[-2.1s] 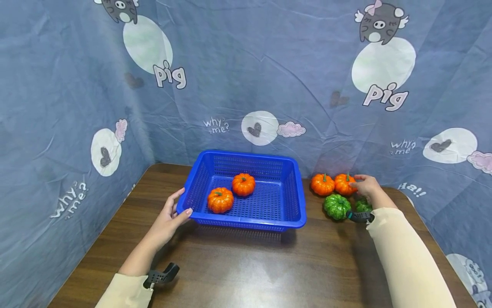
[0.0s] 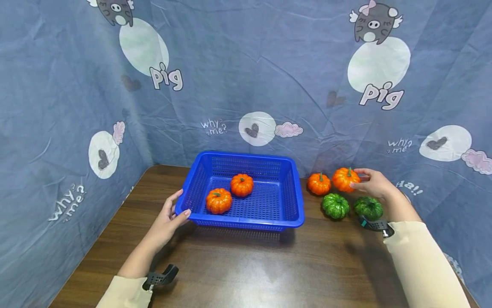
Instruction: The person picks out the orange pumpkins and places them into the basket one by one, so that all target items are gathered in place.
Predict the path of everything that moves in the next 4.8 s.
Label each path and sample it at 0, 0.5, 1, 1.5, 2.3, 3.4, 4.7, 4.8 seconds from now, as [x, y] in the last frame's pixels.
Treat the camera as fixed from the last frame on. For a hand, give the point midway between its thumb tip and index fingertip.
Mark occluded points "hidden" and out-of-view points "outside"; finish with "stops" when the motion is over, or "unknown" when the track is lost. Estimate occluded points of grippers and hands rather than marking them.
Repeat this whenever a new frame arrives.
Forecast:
orange toy pumpkin: [346, 180] [348, 185] [346, 187] [341, 189] [325, 189] [283, 189] [258, 200] [258, 201]
right hand: [343, 179] [344, 182] [342, 185] [337, 186] [323, 185] [281, 185] [254, 196] [255, 197]

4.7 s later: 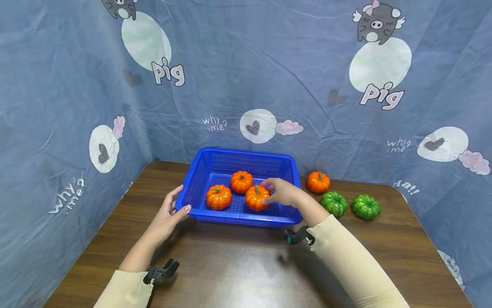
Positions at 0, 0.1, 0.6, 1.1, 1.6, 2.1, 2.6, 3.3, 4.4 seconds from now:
right hand: [254, 193] [254, 194] [255, 197] [254, 198] [254, 197] [256, 191] [266, 187] [286, 186] [315, 182]

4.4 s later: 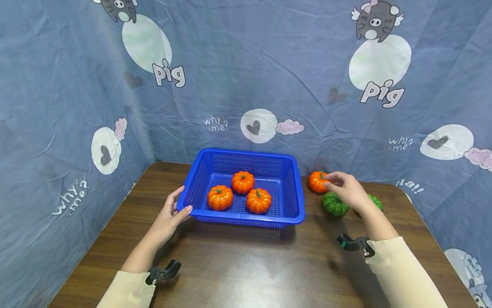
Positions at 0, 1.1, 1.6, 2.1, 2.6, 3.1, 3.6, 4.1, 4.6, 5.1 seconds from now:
orange toy pumpkin: [319, 182] [319, 182] [319, 182] [319, 182] [319, 181] [320, 181] [321, 180] [324, 177] [329, 177] [330, 178]
right hand: [316, 181] [319, 176] [319, 177] [319, 177] [317, 177] [317, 178] [319, 177] [322, 173] [326, 173] [327, 174]

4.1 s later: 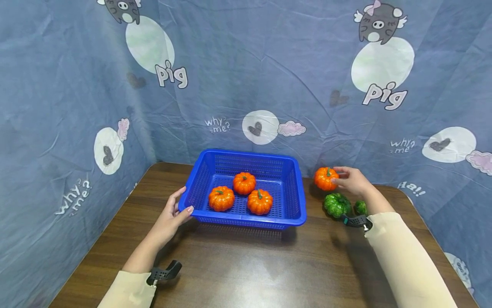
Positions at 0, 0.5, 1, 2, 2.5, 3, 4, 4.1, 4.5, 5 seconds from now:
orange toy pumpkin: [326, 179] [330, 179] [332, 180] [314, 177] [301, 174] [289, 172] [271, 177] [270, 178] [268, 180] [265, 183]
right hand: [324, 175] [327, 174] [329, 176] [311, 171] [298, 169] [285, 167] [266, 171] [266, 173] [263, 175] [261, 178]

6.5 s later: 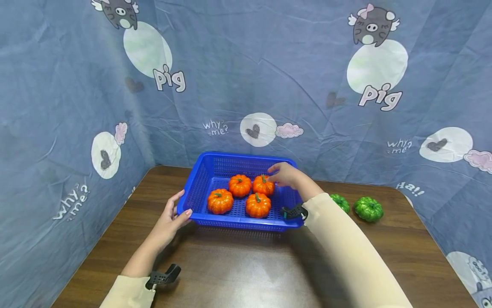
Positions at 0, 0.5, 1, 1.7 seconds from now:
right hand: [260, 176] [268, 175] [277, 178] [298, 188]

